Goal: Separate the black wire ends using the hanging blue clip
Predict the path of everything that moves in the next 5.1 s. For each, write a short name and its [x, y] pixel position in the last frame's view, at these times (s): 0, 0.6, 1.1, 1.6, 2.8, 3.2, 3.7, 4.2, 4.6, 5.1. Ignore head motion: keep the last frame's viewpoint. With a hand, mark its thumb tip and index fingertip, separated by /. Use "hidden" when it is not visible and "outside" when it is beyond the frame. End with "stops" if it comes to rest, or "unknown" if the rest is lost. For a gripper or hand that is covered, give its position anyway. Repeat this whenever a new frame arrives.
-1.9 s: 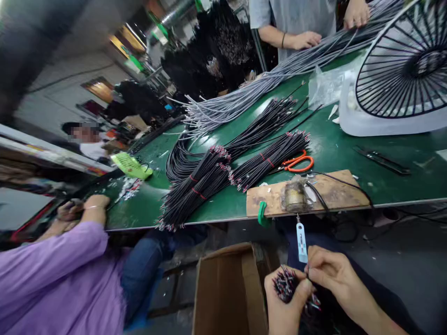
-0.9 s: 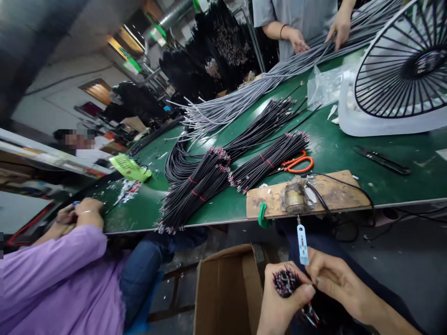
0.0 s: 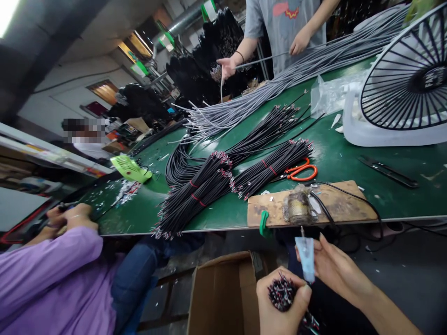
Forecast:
bundle of black wires with red and white ends: [281, 293] [296, 302] [289, 303] [291, 305] [283, 308] [284, 295] [283, 302] [298, 312] [297, 315] [295, 311]
left hand: [305, 284]/[304, 292] [319, 301]/[306, 297] [311, 297]/[295, 291] [314, 300]/[299, 295] [313, 307]/[309, 309] [310, 289]/[310, 295] [311, 296]/[309, 303] [325, 310]/[306, 312] [321, 316]/[296, 305] [323, 310]/[298, 300]
right hand: [318, 237]/[300, 250] [310, 282]/[315, 300] [316, 281]/[322, 301] [315, 286]/[312, 297] [309, 251]/[307, 263] [305, 241]/[297, 258] [321, 257]/[313, 262] [313, 300]/[309, 310] [316, 293]/[311, 301] [321, 298]/[318, 307]

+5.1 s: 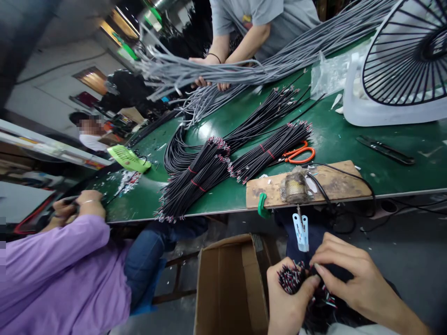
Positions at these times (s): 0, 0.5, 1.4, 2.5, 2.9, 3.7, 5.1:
bundle of black wires with red and white ends: [291, 278] [291, 279] [286, 273] [281, 271] [290, 273] [286, 273] [281, 265]
left hand: [316, 277]/[294, 270] [312, 275]/[295, 270] [304, 270]/[294, 267] [308, 265]/[307, 268] [310, 269]/[298, 265] [305, 264]/[301, 271] [303, 257]/[302, 261]
right hand: [315, 266]/[312, 273] [308, 262]/[310, 271] [309, 257]/[312, 269] [317, 224]/[307, 234] [303, 258]/[304, 268] [306, 258]/[308, 269] [312, 213]/[300, 235]

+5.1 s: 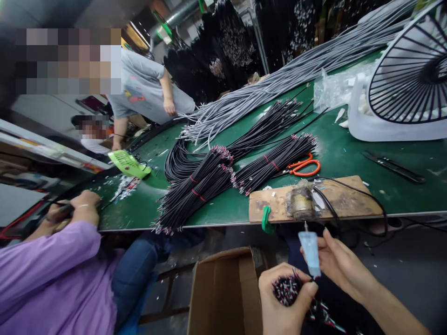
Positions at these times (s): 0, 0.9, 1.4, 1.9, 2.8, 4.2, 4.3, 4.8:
bundle of black wires with red and white ends: [287, 289] [294, 298] [295, 301] [291, 300] [293, 296] [291, 299] [292, 302] [304, 299]
left hand: [311, 281]/[310, 285] [311, 293]/[302, 287] [316, 295]/[305, 295] [312, 288]/[296, 288] [321, 299]/[306, 291] [315, 296]/[310, 295] [320, 300]/[316, 304] [325, 296]/[308, 286]
right hand: [320, 231]/[307, 254] [320, 279]/[324, 296] [317, 284]/[314, 293] [319, 282]/[319, 297] [325, 279]/[327, 295] [318, 283]/[322, 298] [320, 276]/[323, 289] [311, 282]/[312, 293]

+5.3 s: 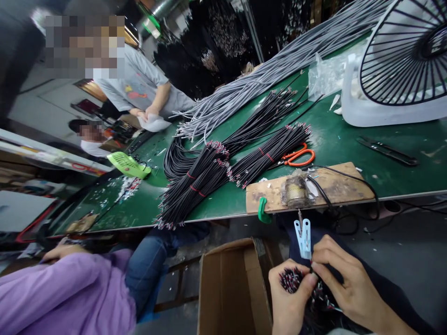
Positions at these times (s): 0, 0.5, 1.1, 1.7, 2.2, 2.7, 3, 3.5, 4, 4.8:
bundle of black wires with red and white ends: [291, 280] [284, 289] [282, 278] [288, 280] [289, 281] [288, 286] [284, 281] [279, 274] [282, 273] [289, 281]
left hand: [312, 275]/[303, 272] [311, 280]/[307, 283] [307, 265]/[305, 269] [303, 270]/[298, 271] [304, 274]/[287, 274] [305, 279]/[294, 279] [304, 277]/[294, 277] [306, 269]/[304, 271] [306, 268]/[303, 274] [308, 278]/[297, 277]
right hand: [314, 264]/[312, 275] [305, 223]/[306, 243] [299, 222]/[299, 242] [317, 255]/[310, 267] [317, 273]/[313, 284] [311, 269]/[311, 281] [310, 275]/[309, 279] [300, 219]/[301, 238] [318, 224]/[309, 235] [316, 271]/[310, 268]

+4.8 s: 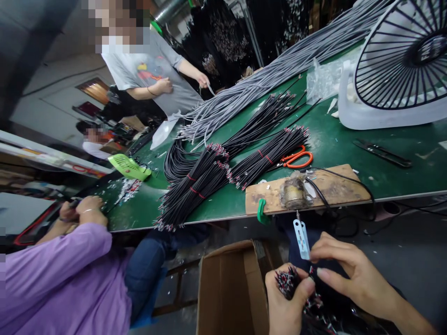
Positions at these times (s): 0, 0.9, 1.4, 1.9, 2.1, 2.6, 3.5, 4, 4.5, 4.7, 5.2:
bundle of black wires with red and white ends: [288, 282] [283, 280] [283, 280] [279, 274] [281, 272] [287, 281] [296, 285] [295, 292] [292, 287] [289, 287] [284, 284]
left hand: [306, 279]/[296, 278] [299, 271]/[292, 275] [303, 279]/[297, 279] [305, 267]/[303, 270] [304, 264]/[304, 268] [305, 276]/[301, 280] [314, 287]/[299, 284] [314, 287]/[299, 283] [317, 285]/[302, 284] [315, 283]/[301, 284] [306, 278]/[305, 286]
right hand: [314, 271]/[308, 268] [312, 269]/[312, 281] [312, 275]/[312, 285] [299, 227]/[294, 245] [303, 226]/[290, 244] [316, 259]/[318, 269] [316, 272]/[312, 280] [322, 274]/[314, 285] [316, 270]/[313, 279] [317, 269]/[317, 277] [306, 259]/[312, 270]

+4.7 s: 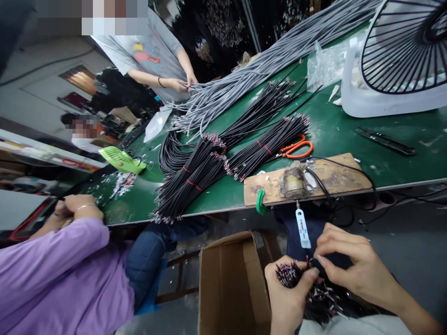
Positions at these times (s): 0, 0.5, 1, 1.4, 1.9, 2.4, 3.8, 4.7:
bundle of black wires with red and white ends: [288, 274] [284, 271] [284, 261] [285, 268] [294, 270] [291, 270] [279, 265] [291, 268]
left hand: [315, 270]/[301, 272] [306, 266]/[304, 273] [310, 253]/[306, 256] [309, 262]/[302, 264] [310, 263]/[303, 260] [313, 264]/[307, 265] [305, 254]/[304, 258] [309, 263]/[297, 262]
right hand: [317, 257]/[317, 264] [306, 247]/[311, 258] [299, 215]/[293, 230] [313, 223]/[308, 228] [311, 246]/[314, 256] [309, 246]/[317, 262] [301, 210]/[292, 225] [304, 257]/[305, 260]

